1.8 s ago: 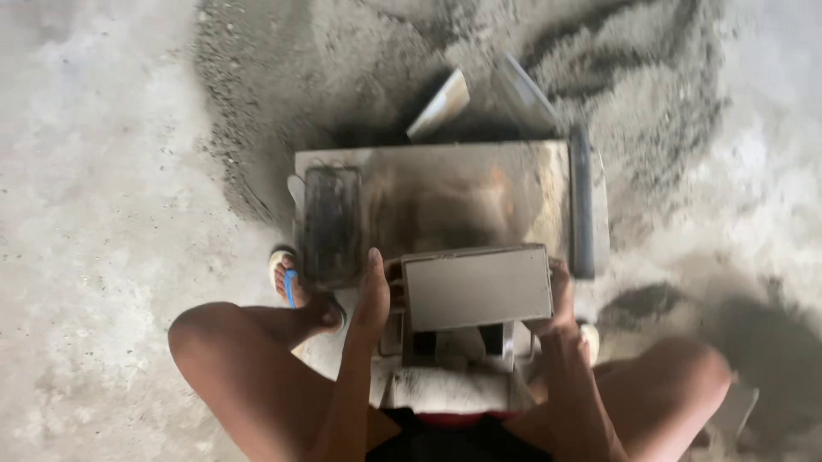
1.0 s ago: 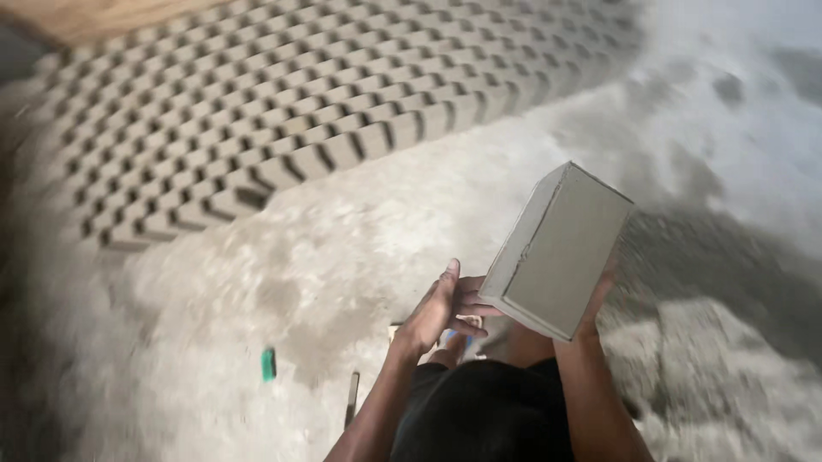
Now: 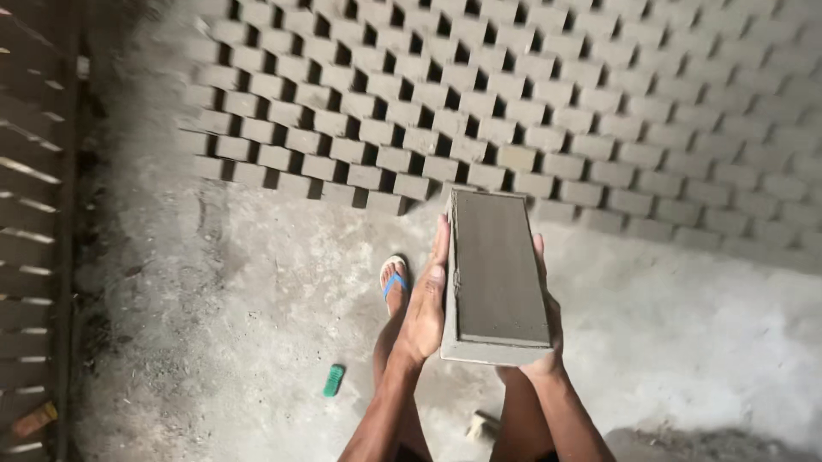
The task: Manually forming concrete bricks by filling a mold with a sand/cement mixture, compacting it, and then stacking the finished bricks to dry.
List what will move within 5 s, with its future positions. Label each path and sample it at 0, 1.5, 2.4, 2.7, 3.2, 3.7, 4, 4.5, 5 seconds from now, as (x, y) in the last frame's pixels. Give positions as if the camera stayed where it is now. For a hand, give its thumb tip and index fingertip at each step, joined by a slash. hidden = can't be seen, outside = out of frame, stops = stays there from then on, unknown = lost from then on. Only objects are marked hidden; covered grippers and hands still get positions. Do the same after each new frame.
gray concrete brick: (496, 276) (441, 237) hidden hidden hidden hidden hidden hidden hidden
flat black base plate: hidden (432, 245) (569, 400) outside outside outside outside outside outside
left hand: (440, 271)/(448, 228) (413, 237)/(412, 234) (493, 310)/(504, 303) outside outside outside outside outside outside
right hand: (531, 301)/(533, 247) (450, 228)/(446, 228) (610, 444)/(634, 433) outside outside outside outside outside outside

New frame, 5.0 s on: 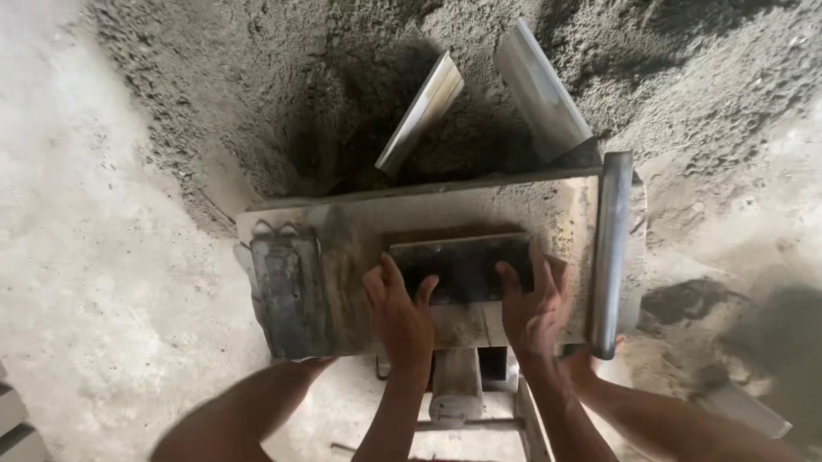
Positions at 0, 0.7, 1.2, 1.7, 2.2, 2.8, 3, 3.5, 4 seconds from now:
flat black base plate: (460, 267) (454, 302) (454, 302) (454, 302) (454, 302) hidden hidden hidden hidden
metal brick mold with handles: (462, 366) (462, 366) (457, 353) (462, 290) (467, 253) stops
stained metal scraper: (421, 113) (421, 113) (421, 113) (421, 113) (417, 113) outside outside outside outside
gray metal scraper: (542, 92) (542, 92) (542, 92) (542, 92) (542, 92) outside outside outside outside
left hand: (434, 278)/(385, 261) (412, 363)/(420, 348) (376, 353)/(372, 342) (309, 317)/(326, 327) (383, 138)/(363, 119) outside outside outside outside
right hand: (497, 270)/(530, 250) (532, 423)/(537, 393) (539, 346)/(535, 340) (622, 322)/(594, 313) (634, 92)/(624, 108) outside outside outside outside

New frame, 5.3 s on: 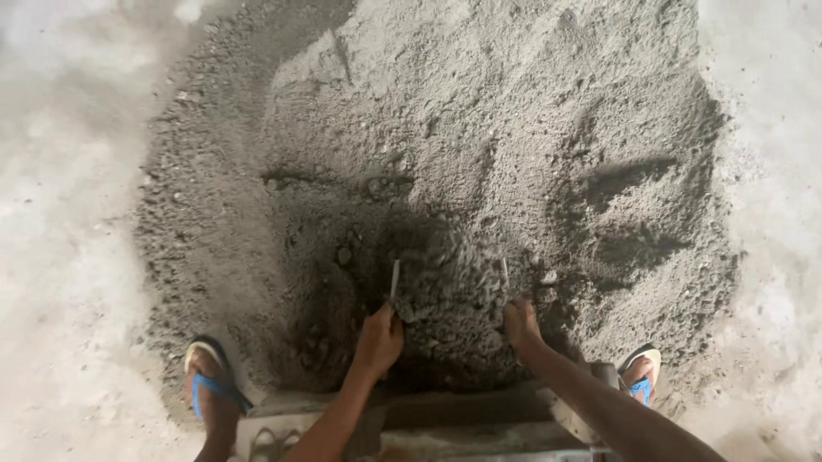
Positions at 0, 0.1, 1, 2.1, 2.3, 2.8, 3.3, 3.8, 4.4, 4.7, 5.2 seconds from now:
metal brick mold with handles: (485, 444) (485, 444) (485, 444) (485, 444) (485, 444) (485, 444) (485, 444) (485, 444) (485, 444) outside outside
stained metal scraper: (394, 285) (394, 286) (451, 428) outside outside outside outside (335, 415) (444, 334) stops
gray metal scraper: (506, 282) (506, 275) (594, 352) (446, 364) (447, 408) outside outside (604, 369) (517, 293) stops
left hand: (394, 321)/(393, 299) (398, 324)/(390, 302) outside/(423, 444) outside outside outside outside (327, 459)/outside (361, 431)/(352, 449) outside outside
right hand: (504, 297)/(512, 295) (500, 297)/(511, 291) outside (461, 410)/(462, 400) outside outside outside (631, 418)/(641, 420) (617, 434)/(618, 410) outside outside

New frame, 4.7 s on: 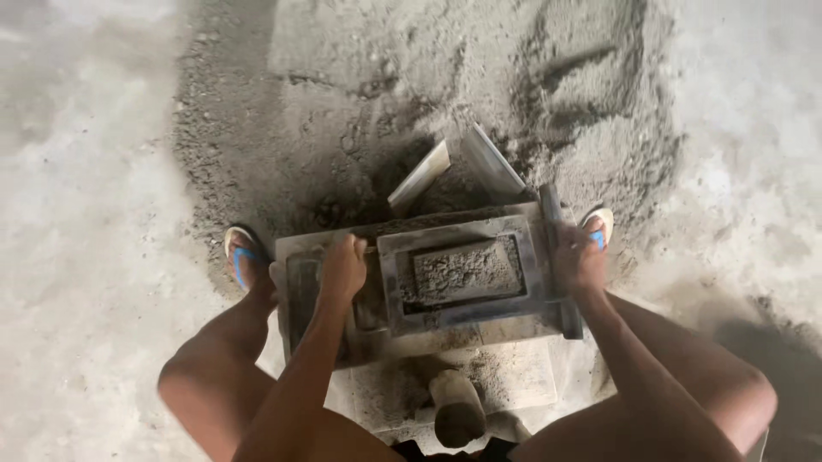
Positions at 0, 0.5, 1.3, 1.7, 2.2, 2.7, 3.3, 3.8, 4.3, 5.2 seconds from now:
wooden tamper block: hidden outside (173, 424) (390, 281) (490, 272) (480, 282) (459, 281) (461, 281) (472, 272) (470, 264)
metal pipe: (560, 261) (560, 261) (560, 261) (560, 261) (572, 263) (738, 307) (527, 358) (540, 311) (527, 352) (553, 260)
left hand: (357, 240)/(355, 245) (173, 367)/(158, 348) (150, 435)/(149, 411) (418, 293)/(392, 259) (519, 291)/(496, 253) (504, 300)/(490, 243) (435, 316)/(422, 248) (434, 314)/(421, 251) (447, 313)/(428, 243) (453, 288)/(439, 241)
right hand: (563, 226)/(559, 239) (158, 350)/(159, 352) (210, 323)/(214, 318) (570, 242)/(574, 232) (552, 257)/(566, 254) (716, 202)/(663, 214) (509, 308)/(519, 296) (493, 294)/(489, 327) (521, 300)/(501, 319) (493, 274)/(477, 248)

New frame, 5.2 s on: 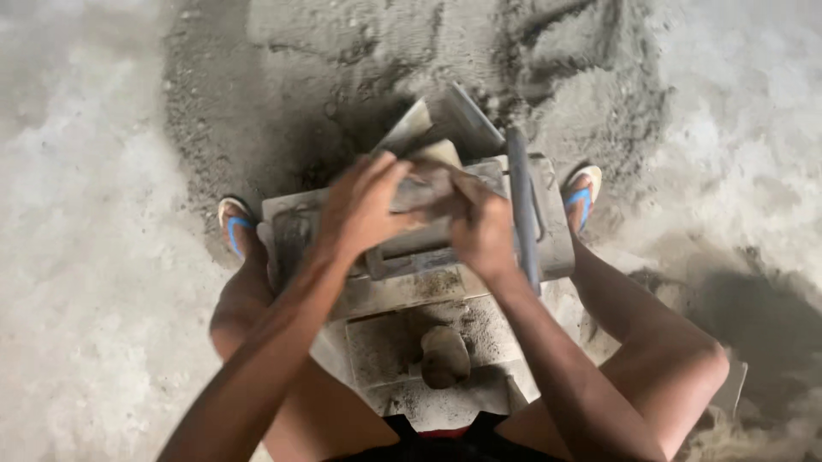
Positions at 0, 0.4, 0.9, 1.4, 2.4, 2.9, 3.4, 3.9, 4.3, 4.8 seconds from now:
wide metal smoothing scraper: (730, 385) hidden hidden hidden (689, 417) (611, 385) outside (618, 234) (561, 213) (428, 225)
wooden tamper block: (421, 186) (228, 334) (270, 369) stops
left hand: (418, 222)/(402, 179) (196, 382)/(159, 362) (190, 323)/(157, 313) (454, 258)/(409, 224) (777, 374)/(748, 367) (817, 386)/(772, 377) outside/(813, 305) (450, 199)/(446, 168) (406, 218)/(407, 185) (359, 208)/(358, 176)
right hand: (447, 198)/(431, 176) (192, 367)/(182, 341) (246, 311)/(247, 275) (454, 230)/(433, 207) (686, 431)/(686, 432) (604, 362)/(594, 365) (770, 393)/(775, 408) (579, 258)/(585, 253) (542, 249)/(547, 241) (442, 230)/(480, 193)

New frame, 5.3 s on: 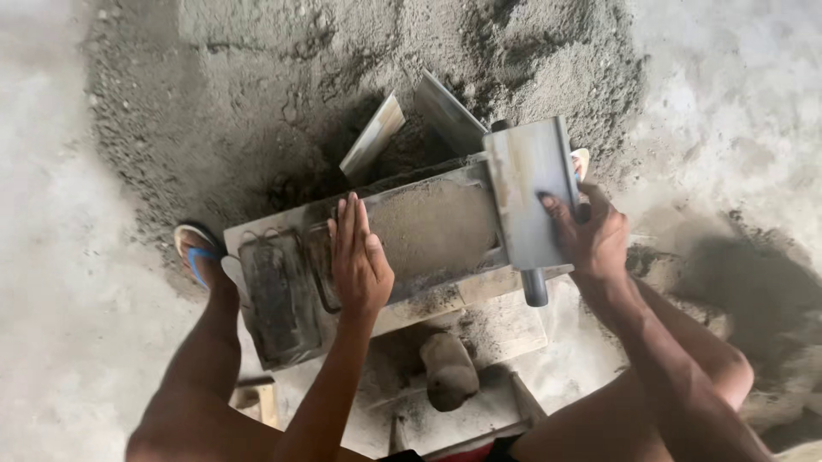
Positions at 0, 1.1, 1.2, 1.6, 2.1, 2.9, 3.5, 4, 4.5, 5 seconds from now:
wide metal smoothing scraper: (532, 193) (459, 234) (472, 232) (518, 187) (484, 169) (413, 237) (805, 301) hidden hidden hidden
dusty rimmed cover plate: (279, 298) (279, 298) (279, 298) (279, 298) (279, 298) (279, 298) hidden hidden (273, 293) (296, 273)
left hand: (370, 236)/(362, 201) (349, 246)/(344, 210) (357, 239)/(351, 204) (368, 234)/(361, 200) (367, 234)/(359, 201) (276, 266)/(270, 218) (776, 291)/(809, 268) (699, 249)/(702, 239) (274, 265)/(251, 274) (304, 270)/(261, 264)
right hand: (530, 208)/(558, 185) (463, 244)/(501, 212) (478, 236)/(522, 203) (532, 191)/(563, 181) (506, 187)/(514, 170) (419, 244)/(460, 207) outside (799, 284)/(807, 267) (350, 276)/(341, 259) (551, 230)/(562, 217)

